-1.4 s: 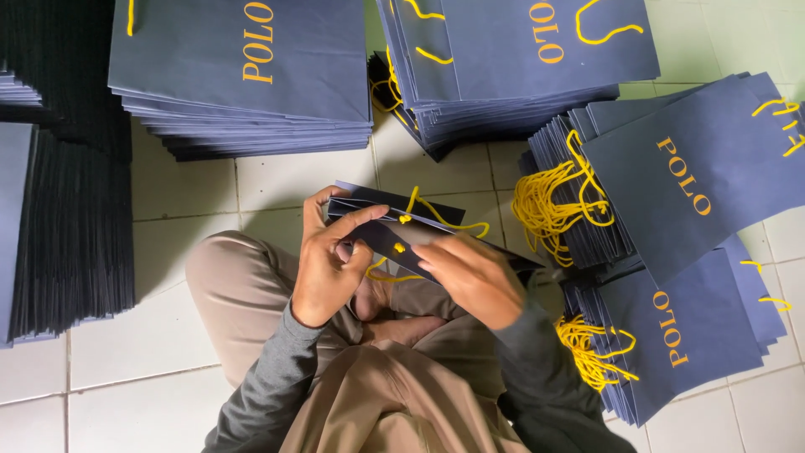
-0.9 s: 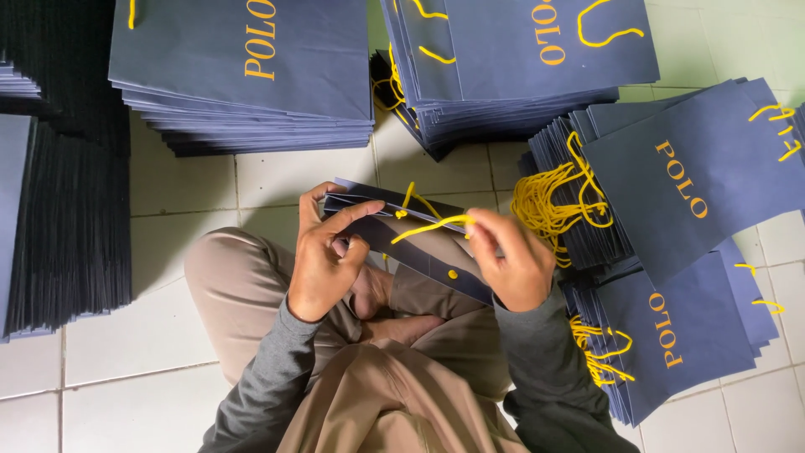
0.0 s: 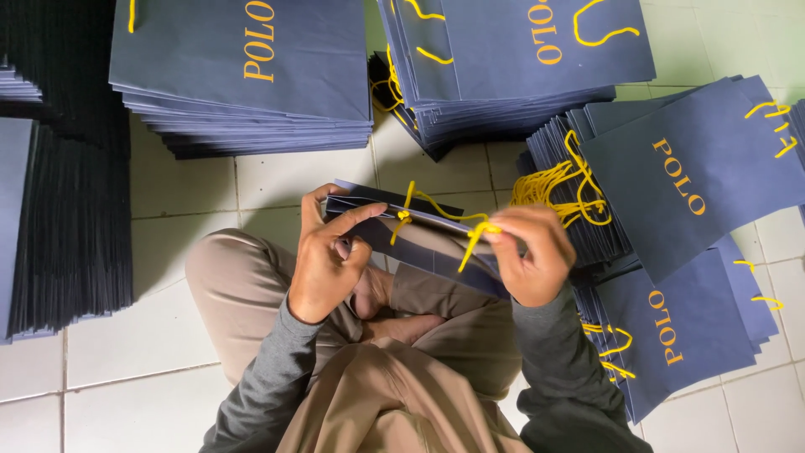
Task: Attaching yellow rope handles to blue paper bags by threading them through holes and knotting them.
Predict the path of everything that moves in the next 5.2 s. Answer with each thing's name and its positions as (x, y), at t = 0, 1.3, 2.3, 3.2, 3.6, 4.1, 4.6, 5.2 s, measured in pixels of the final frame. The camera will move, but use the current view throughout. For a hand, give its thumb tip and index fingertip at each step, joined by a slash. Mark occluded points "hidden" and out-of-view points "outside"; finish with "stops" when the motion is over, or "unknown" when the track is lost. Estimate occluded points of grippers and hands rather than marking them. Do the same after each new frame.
blue POLO paper bag with yellow handles: (421, 239) (425, 242) (427, 248) (408, 241) (257, 60) outside (229, 35) (249, 26)
left hand: (355, 246)/(382, 209) (355, 246)/(384, 207) (368, 240)/(398, 198) (368, 204)/(364, 209) (53, 93)/(37, 78) (11, 36)/outside (135, 81)/(105, 56) (149, 82)/(101, 50)
right hand: (485, 227)/(488, 222) (472, 240)/(463, 233) (459, 256)/(450, 253) (498, 257)/(494, 226) (501, 179)/(508, 165) (344, 88)/(364, 49) (340, 134)/(358, 96) (360, 143)/(372, 105)

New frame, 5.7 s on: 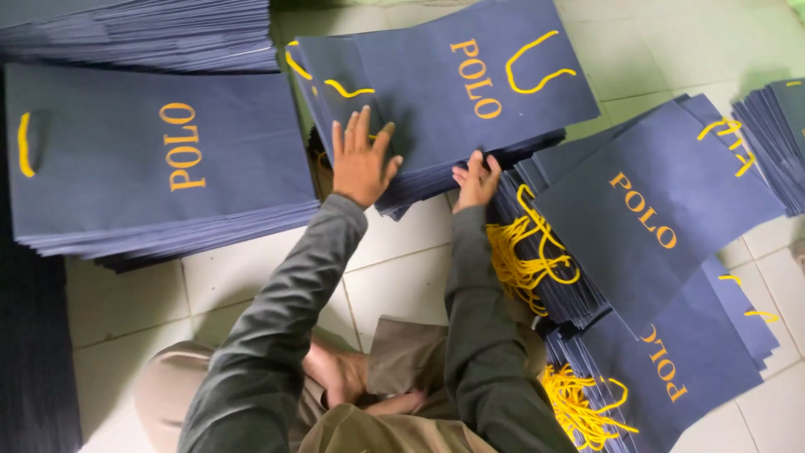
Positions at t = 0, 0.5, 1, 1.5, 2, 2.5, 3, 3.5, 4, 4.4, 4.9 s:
blue POLO paper bag with yellow handles: (475, 82) (474, 99) (542, 157) (392, 290) (388, 352) (361, 363) (378, 380) (375, 385) (378, 400) (382, 392) (375, 417)
left hand: (394, 161)/(386, 128) (413, 210)/(401, 179) (334, 181)/(291, 117) (289, 274)/(272, 248) (326, 333)/(285, 295) (319, 360)/(327, 313) (318, 358)/(324, 311) (313, 357)/(321, 304) (314, 366)/(325, 306) stops
right hand: (478, 155)/(489, 157) (478, 160)/(503, 148) (507, 258)/(528, 249) (453, 304)/(455, 288) (504, 404)/(509, 351) (365, 361)/(362, 340) (419, 348)/(427, 349) (424, 390)/(429, 390) (420, 384)/(423, 379) (397, 351)/(399, 340) (405, 383)/(410, 371)

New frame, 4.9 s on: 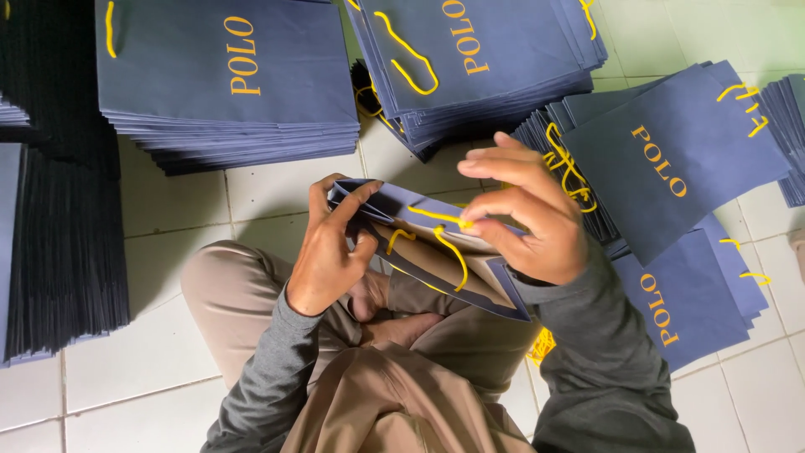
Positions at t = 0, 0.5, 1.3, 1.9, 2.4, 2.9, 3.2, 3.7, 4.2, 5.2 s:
blue POLO paper bag with yellow handles: (428, 249) (443, 247) (433, 256) (418, 234) (245, 22) (204, 45) (209, 52) (212, 42) stops
blue POLO paper bag with yellow handles: (465, 40) (465, 40) (465, 40) (465, 40) (465, 40) (465, 40) (465, 40) (465, 40) outside (414, 71)
left hand: (361, 237)/(379, 183) (360, 236)/(379, 180) (367, 232)/(387, 182) (323, 198)/(309, 188) outside (95, 99)/(66, 87) (110, 110)/(81, 95) (177, 85)/(141, 48) (383, 97)/(363, 92) (224, 89)/outside
right hand: (455, 225)/(458, 219) (482, 222)/(486, 221) (460, 252)/(457, 241) (635, 242)/(585, 169) (391, 172)/(388, 132) (334, 115)/(354, 98) (332, 124)/(355, 102) (380, 157)/(384, 142) (412, 130)/(426, 92) (628, 120)/(630, 110)

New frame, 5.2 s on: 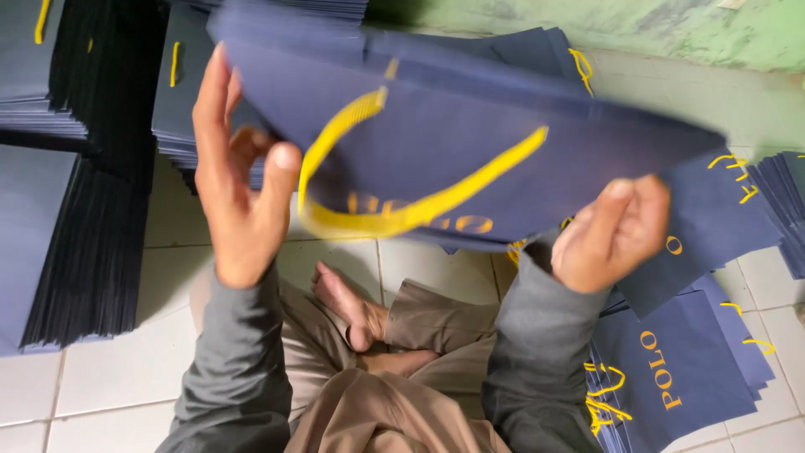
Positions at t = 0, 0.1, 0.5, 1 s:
blue POLO paper bag with yellow handles: (447, 145) (421, 191) (392, 277) (405, 281)
left hand: (292, 140)/(227, 64) (292, 179)/(238, 117) (336, 243)/(317, 242) (354, 269)/(369, 263)
right hand: (620, 186)/(621, 178) (585, 222)/(585, 219) (500, 296)/(494, 296) (446, 307)/(430, 292)

